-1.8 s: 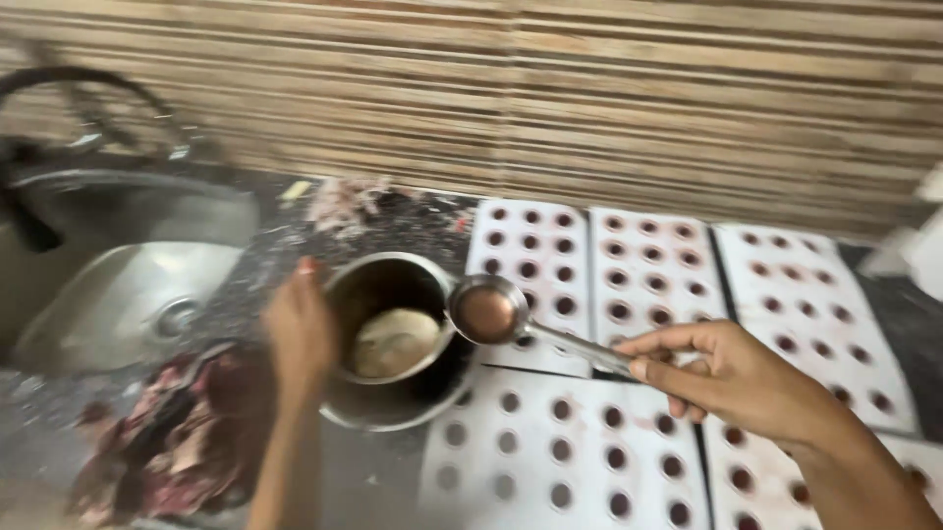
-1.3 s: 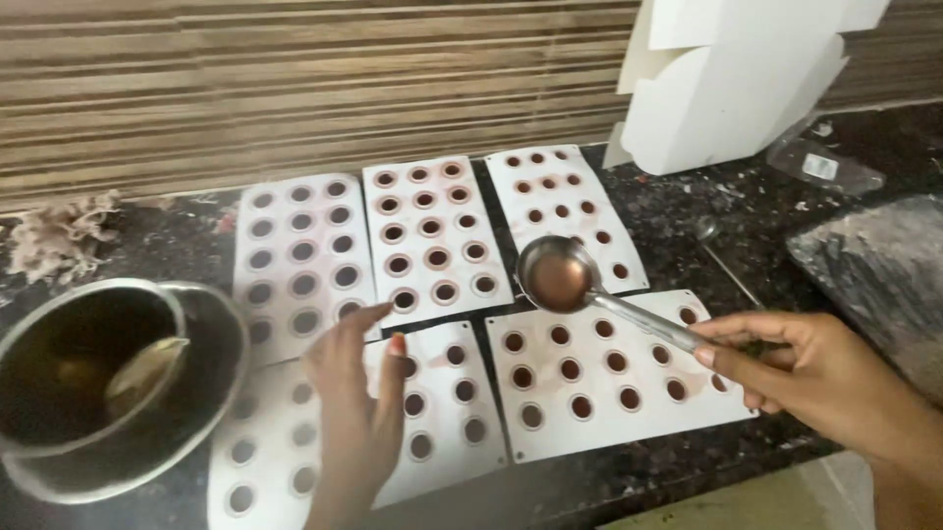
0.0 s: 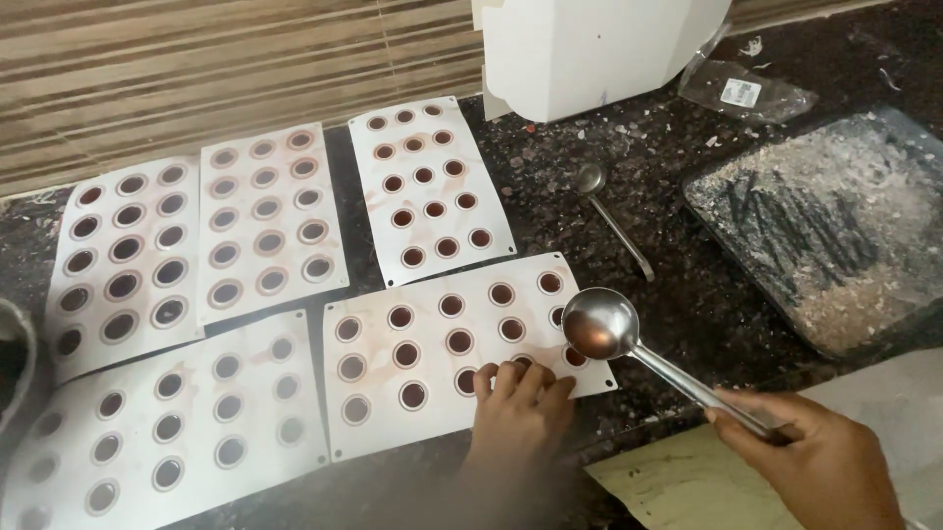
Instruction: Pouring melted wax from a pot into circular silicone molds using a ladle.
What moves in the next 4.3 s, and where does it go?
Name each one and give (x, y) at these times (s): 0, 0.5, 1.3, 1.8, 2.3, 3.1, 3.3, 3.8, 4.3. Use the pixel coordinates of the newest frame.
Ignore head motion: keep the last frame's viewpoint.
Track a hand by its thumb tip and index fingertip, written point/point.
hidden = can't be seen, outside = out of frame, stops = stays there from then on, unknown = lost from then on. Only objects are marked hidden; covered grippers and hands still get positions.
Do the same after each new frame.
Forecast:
steel ladle: (642, 353) (639, 355) (630, 365) (635, 349) (646, 328) (285, 282) (13, 364) outside outside
steel wax pot: (12, 361) (12, 361) (12, 361) (12, 361) (12, 361) (131, 348) (143, 365) (133, 371) (99, 372)
left hand: (570, 448)/(571, 382) (567, 400)/(568, 380) (564, 403)/(565, 381) (509, 402)/(500, 383) outside outside outside outside outside
right hand: (725, 435)/(727, 408) (711, 431)/(722, 406) (709, 445)/(716, 419) (717, 444)/(728, 426) (694, 431)/(703, 399) (352, 347)/(360, 324) (98, 388)/(107, 348) outside outside

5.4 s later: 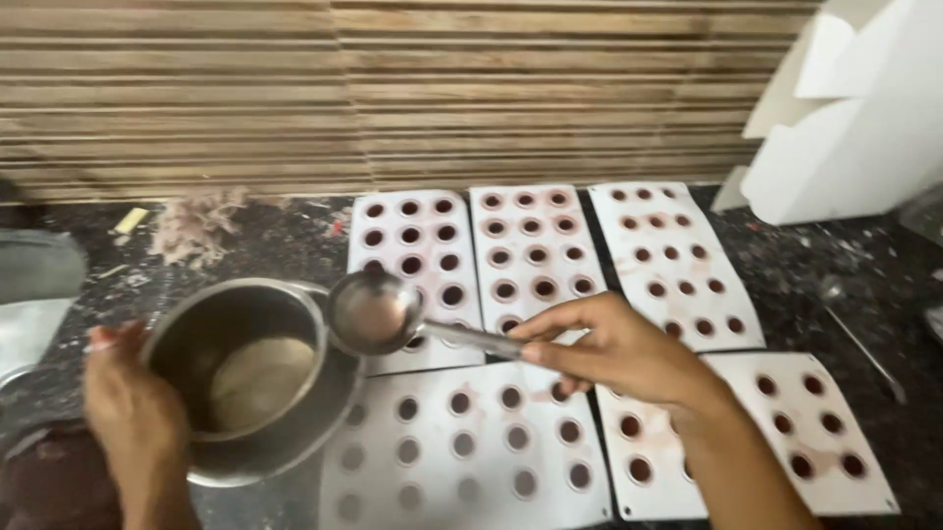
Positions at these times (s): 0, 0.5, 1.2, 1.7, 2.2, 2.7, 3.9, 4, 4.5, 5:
steel ladle: (429, 328) (748, 356) (816, 408) (849, 388) (827, 389) (821, 385) (786, 398) (796, 405) (932, 440) (888, 459)
steel wax pot: (239, 364) (285, 343) stops
left hand: (90, 334)/(137, 324) (401, 349)/(358, 328) (732, 502)/(714, 463) (720, 497)/(712, 468) (723, 485)/(715, 458) (716, 489)/(717, 468) (702, 480)/(702, 455) (703, 480)/(700, 453) (714, 484)/(714, 460) (721, 487)/(723, 464)
right hand: (528, 358)/(513, 344) (878, 459)/(865, 434) (892, 488)/(891, 483) (917, 473)/(920, 460) (887, 468)/(896, 455) (879, 465)/(894, 450) (844, 479)/(854, 464) (859, 488)/(860, 470) outside outside

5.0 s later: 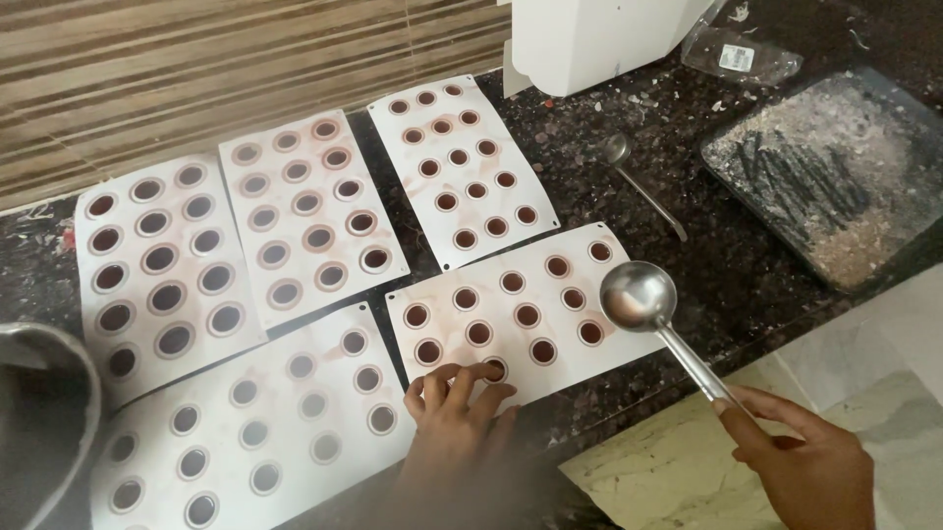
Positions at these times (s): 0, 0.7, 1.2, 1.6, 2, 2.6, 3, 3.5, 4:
steel ladle: (667, 333) (650, 266) (646, 273) (675, 300) (671, 300) (636, 279) (543, 253) (421, 261) (415, 269)
left hand: (510, 416)/(509, 392) (491, 406)/(487, 383) (487, 402)/(481, 380) (492, 403)/(489, 379) (496, 406)/(492, 384) (467, 412)/(462, 390) (379, 417)/(372, 392) (319, 439)/(305, 420) (270, 457)/(255, 438)
right hand: (723, 408)/(730, 400) (687, 333)/(705, 320) (684, 340)/(698, 326) (717, 378)/(731, 365) (713, 375)/(730, 358) (682, 358)/(693, 349) (595, 323)/(605, 307) (481, 311)/(490, 295) (477, 325)/(480, 294)

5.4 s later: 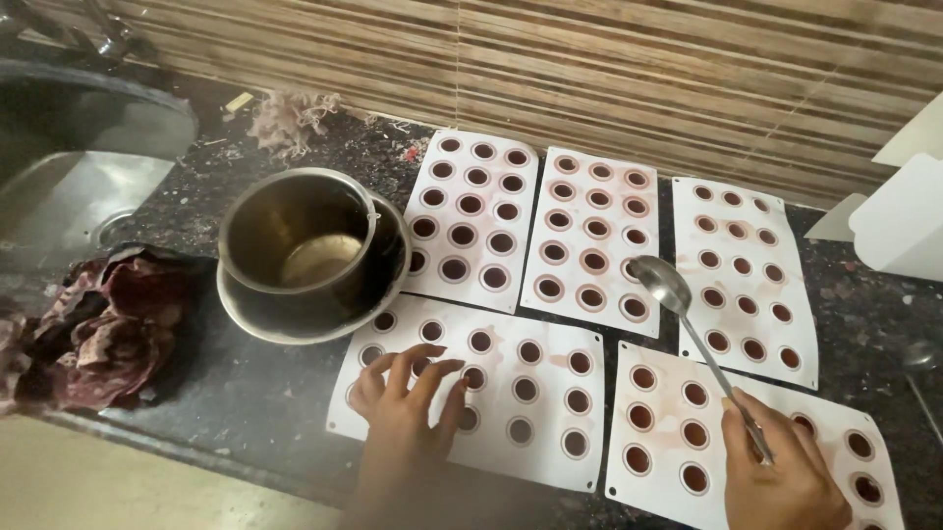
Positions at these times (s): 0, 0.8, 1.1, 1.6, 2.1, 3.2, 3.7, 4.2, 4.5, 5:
steel ladle: (685, 319) (672, 321) (628, 328) (613, 321) (561, 308) (503, 299) (518, 277) (470, 271) (383, 258) (348, 253)
steel wax pot: (302, 240) (302, 240) (302, 240) (302, 240) (302, 240) (302, 240) (326, 231) (353, 231) (360, 232) (338, 253)
left hand: (460, 392)/(460, 368) (318, 381)/(307, 372) (322, 360)/(310, 345) (312, 349)/(296, 332) (272, 343)/(260, 323) (242, 295)/(223, 277) (196, 198)/(223, 198) (274, 145)/(288, 151) (294, 148)/(296, 149) (299, 151)/(314, 150)
right hand: (729, 412)/(740, 400) (712, 416)/(719, 403) (685, 412)/(692, 398) (668, 411)/(675, 391) (618, 396)/(619, 379) (554, 392)/(551, 379) (561, 374)/(559, 352) (530, 350)/(541, 317) (439, 293)/(442, 271) (400, 275)/(385, 253)

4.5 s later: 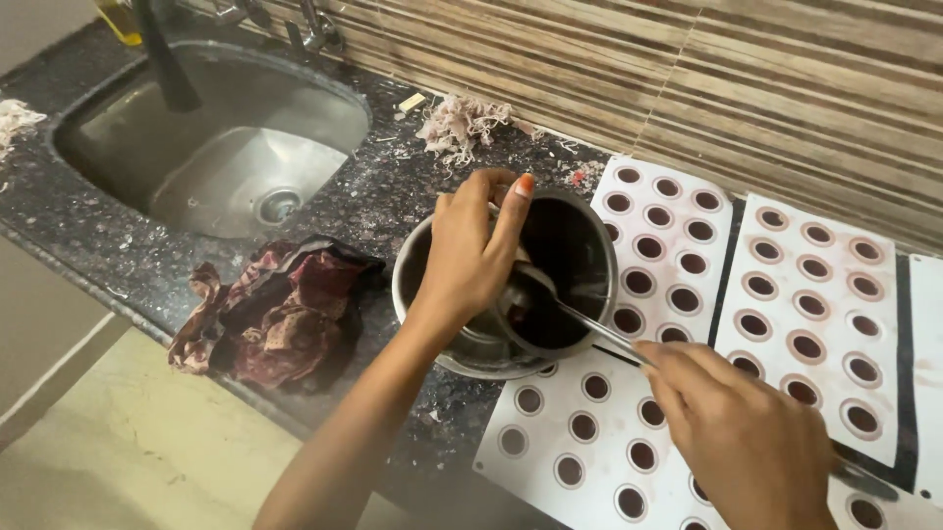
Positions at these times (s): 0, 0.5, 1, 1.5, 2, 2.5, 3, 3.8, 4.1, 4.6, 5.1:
steel ladle: (578, 315) (546, 305) (557, 283) (555, 289) (540, 297) (755, 375) outside (905, 470) (819, 451) (785, 493) outside
steel wax pot: (545, 275) (519, 294) (517, 297) (525, 294) (524, 289) (484, 276) (470, 284) (475, 249) (473, 215) (417, 178) (433, 175)
shallow steel bowl: (480, 350) (480, 350) (480, 350) (480, 350) (480, 350) (480, 350) (480, 350) (471, 324) (468, 290) (421, 241) (439, 236)
left hand: (527, 188)/(512, 183) (541, 196)/(537, 189) (555, 203)/(549, 199) (576, 205)/(565, 200) (543, 181)/(545, 178) (422, 165)/(435, 183) (375, 337)/(343, 317) (420, 348)/(431, 345) (407, 300)/(420, 301) (396, 278)/(406, 274) (494, 375)/(498, 366)
right hand: (643, 372)/(648, 347) (605, 345)/(590, 315) (617, 294)/(595, 291) (639, 296)/(600, 287) (603, 329)/(601, 317) (899, 506)/(898, 477) outside outside outside outside outside

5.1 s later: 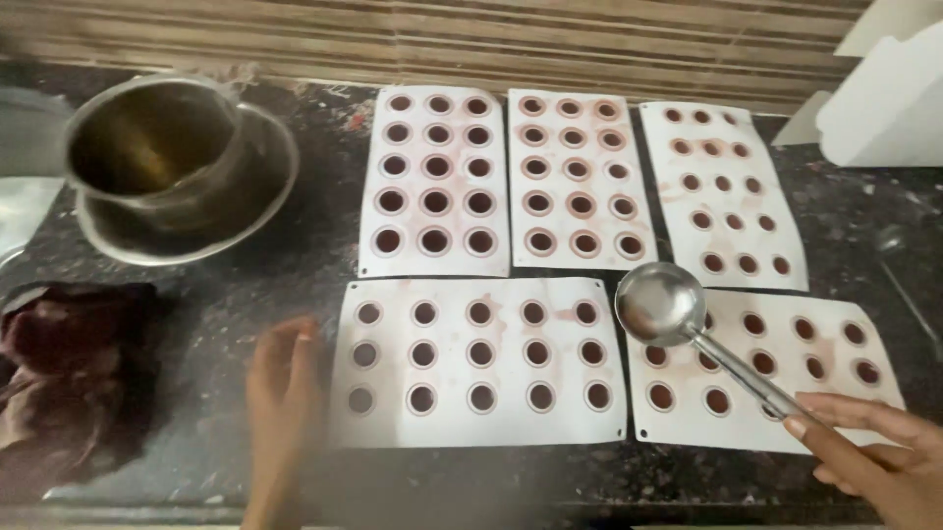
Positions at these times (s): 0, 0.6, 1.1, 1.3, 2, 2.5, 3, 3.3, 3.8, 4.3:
steel ladle: (703, 342) (791, 278) (813, 334) (827, 347) (811, 347) (734, 274) (526, 195) (519, 167) (514, 162) (506, 159)
left hand: (306, 336)/(314, 327) (342, 344)/(338, 333) (367, 345)/(368, 336) (387, 338)/(386, 326) (378, 342)/(378, 331) (355, 323)/(358, 314) (313, 314)/(335, 309) stops
right hand: (794, 421)/(813, 413) (828, 367)/(846, 351) (874, 435)/(893, 424) (882, 446)/(902, 445) (854, 446)/(873, 439) (785, 363)/(797, 358) (583, 247)/(588, 234) (566, 217)/(578, 204) (559, 211)/(569, 191) (558, 210)/(565, 196)

